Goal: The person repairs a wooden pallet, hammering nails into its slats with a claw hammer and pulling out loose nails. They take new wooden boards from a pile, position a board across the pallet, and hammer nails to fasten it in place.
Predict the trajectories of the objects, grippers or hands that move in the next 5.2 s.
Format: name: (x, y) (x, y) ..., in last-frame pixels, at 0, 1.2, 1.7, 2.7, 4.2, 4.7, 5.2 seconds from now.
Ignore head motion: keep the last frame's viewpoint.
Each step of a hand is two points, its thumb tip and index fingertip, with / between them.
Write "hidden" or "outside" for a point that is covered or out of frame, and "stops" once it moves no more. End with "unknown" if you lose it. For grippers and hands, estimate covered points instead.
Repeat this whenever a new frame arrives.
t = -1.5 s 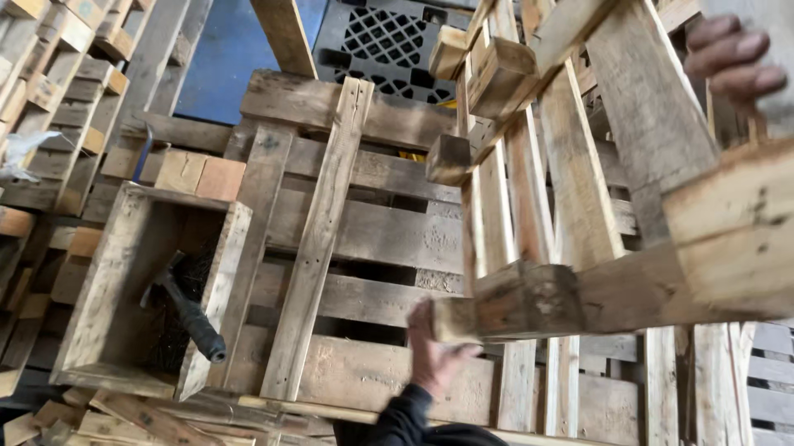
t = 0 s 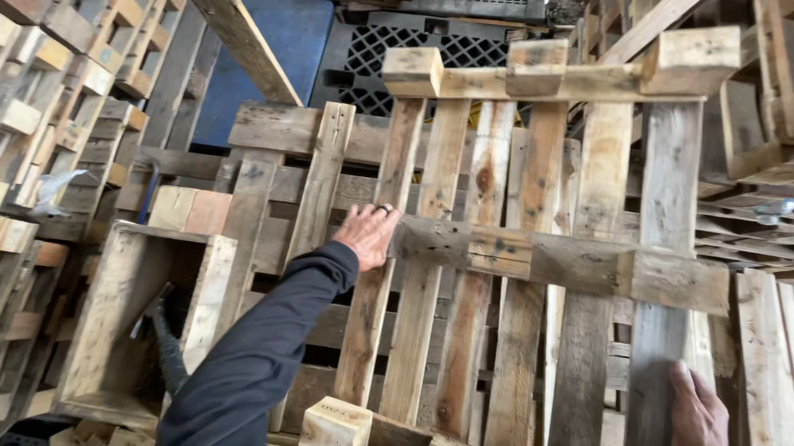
wooden pallet with blocks: (509, 254) (408, 243) (408, 283) (423, 259) stops
claw hammer: (165, 337) (165, 337) (165, 337) (152, 338) (376, 306) (397, 291) (387, 199)
left hand: (381, 250)/(395, 213) (343, 290)/(332, 266) (303, 381)/(288, 377) (172, 354)/(191, 363) (307, 214)/(307, 215) stops
right hand: (675, 356)/(664, 357) (487, 409)/(494, 403) (480, 418)/(492, 408) (478, 424)/(478, 402) (392, 346)/(408, 343) (400, 326)/(402, 338) (384, 267)/(390, 273)

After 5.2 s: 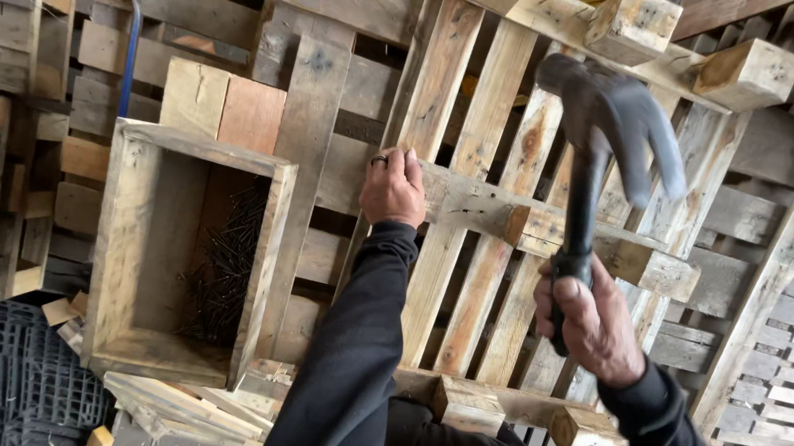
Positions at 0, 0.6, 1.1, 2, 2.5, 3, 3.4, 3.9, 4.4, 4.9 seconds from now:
claw hammer: (586, 192) (511, 268) (496, 282) (507, 287) (498, 286) (514, 281) (503, 277) (555, 356) (741, 355) outside
left hand: (411, 149)/(404, 152) (414, 148)/(406, 151) (415, 152)/(408, 158) (419, 157)/(412, 163) (422, 156)/(412, 161) (420, 158)/(411, 156) (422, 153)/(413, 158) (428, 163)/(417, 149) (552, 207)/(536, 203) (548, 207)/(535, 204)
right hand: (553, 283)/(535, 274) (516, 291)/(508, 305) (496, 310)/(486, 324) (503, 303)/(497, 312) (486, 316)/(485, 326) (511, 311)/(501, 325) (504, 301)/(488, 322) (531, 394)/(515, 391) (690, 409)/(653, 391) (735, 383)/(695, 375)

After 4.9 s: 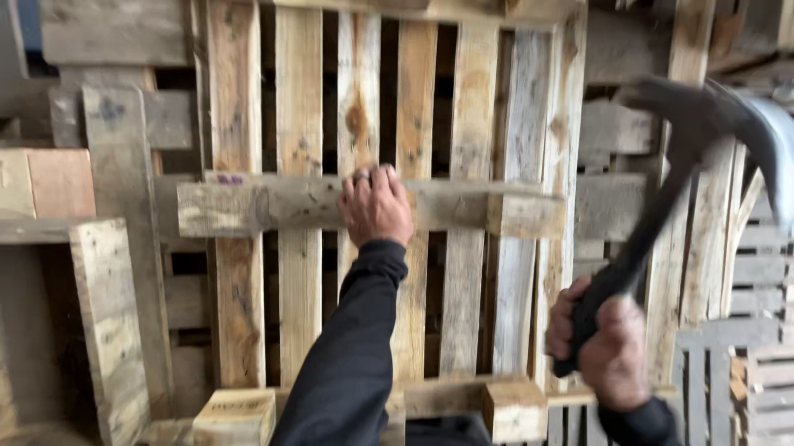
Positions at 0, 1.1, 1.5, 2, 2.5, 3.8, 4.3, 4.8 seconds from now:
claw hammer: (658, 211) (507, 278) (474, 261) (525, 250) (499, 312) (520, 313) (496, 304) (473, 302)
left hand: (391, 171)/(385, 172) (384, 178)/(374, 156) (382, 172)/(371, 153) (385, 180)/(378, 159) (387, 184)/(384, 163) (400, 188)/(394, 165) (393, 187)/(391, 167) (388, 189)/(388, 173)
right hand: (595, 297)/(567, 300) (522, 284)/(518, 316) (478, 293)/(476, 298) (519, 303)/(524, 312) (489, 371)/(487, 375) (531, 340)/(523, 357) (492, 335)/(484, 346) (460, 318)/(462, 325)

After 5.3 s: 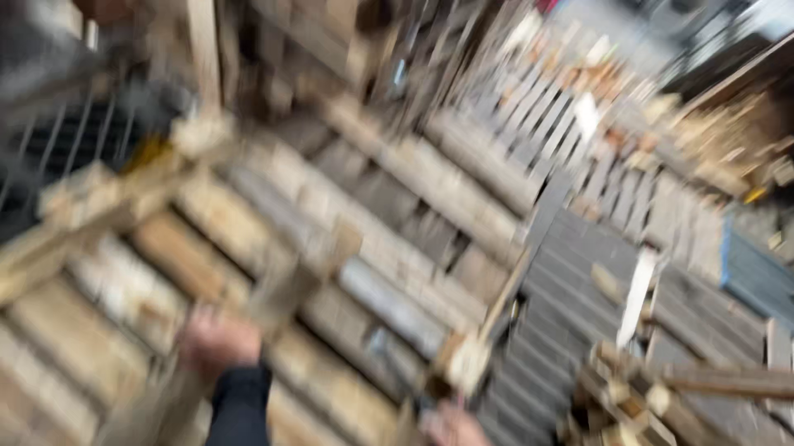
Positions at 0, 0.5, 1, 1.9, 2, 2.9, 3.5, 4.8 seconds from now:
claw hammer: (400, 407) outside (467, 428) outside outside (489, 409) (470, 416) (422, 417)
left hand: (209, 319)/(196, 308) (331, 441)/(326, 432) outside outside outside (341, 443)/(335, 445) (342, 444)/outside (329, 445)/outside

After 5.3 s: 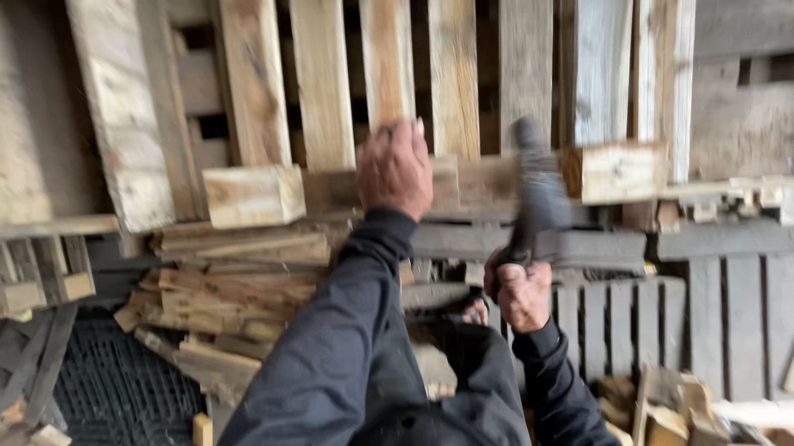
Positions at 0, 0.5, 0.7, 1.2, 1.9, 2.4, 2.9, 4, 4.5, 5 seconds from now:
claw hammer: (531, 211) (689, 239) (577, 318) (583, 360) (558, 211) (555, 248) (384, 336) (458, 206) (437, 258) (386, 264)
left hand: (418, 132)/(413, 139) (424, 128)/(420, 134) (428, 129)/(424, 128) (427, 134)/(424, 129) (430, 134)/(428, 130) (417, 118)/(418, 107) (239, 140)/(247, 153) (236, 139)/(246, 153) (233, 141)/(244, 150) (224, 142)/(229, 138)
right hand: (507, 273)/(498, 278) (571, 287)/(544, 285) (531, 297)/(516, 305) (517, 324)/(510, 319) (551, 276)/(531, 293) (532, 285)/(519, 307) (418, 368)/(431, 336) (431, 266)/(395, 296) (401, 289)/(386, 316) (388, 290)/(400, 301)

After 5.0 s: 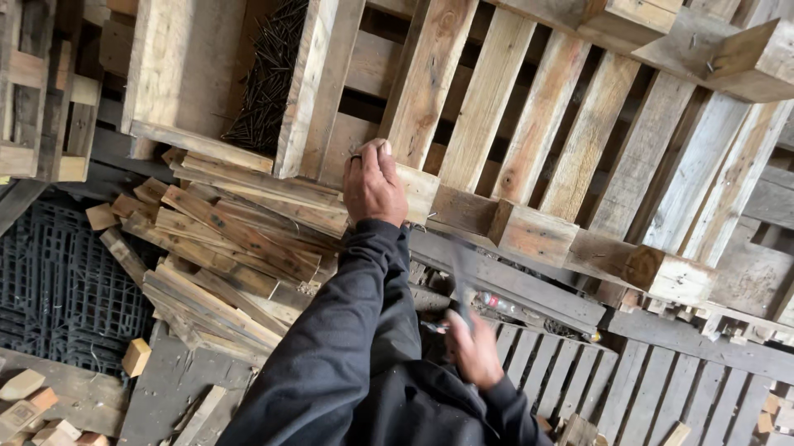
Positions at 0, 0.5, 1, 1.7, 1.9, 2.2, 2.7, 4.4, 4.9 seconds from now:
claw hammer: (463, 291) (470, 310) (452, 289) (479, 344) (476, 215) (477, 349) (556, 193) hidden hidden
left hand: (386, 149)/(384, 144) (392, 162)/(392, 158) (389, 147)/(387, 152) (390, 131)/(385, 144) (389, 132)/(383, 142) (387, 127)/(384, 139) (383, 128)/(379, 131) (369, 313)/(373, 317) (335, 254)/(346, 250)
right hand: (461, 314)/(462, 324) (496, 344)/(516, 345) (500, 303)/(516, 274) (518, 321)/(528, 287) (523, 229)/(535, 206) (522, 318)/(532, 277) (617, 206)/(614, 188) (323, 245)/(315, 237) (282, 202)/(285, 182)

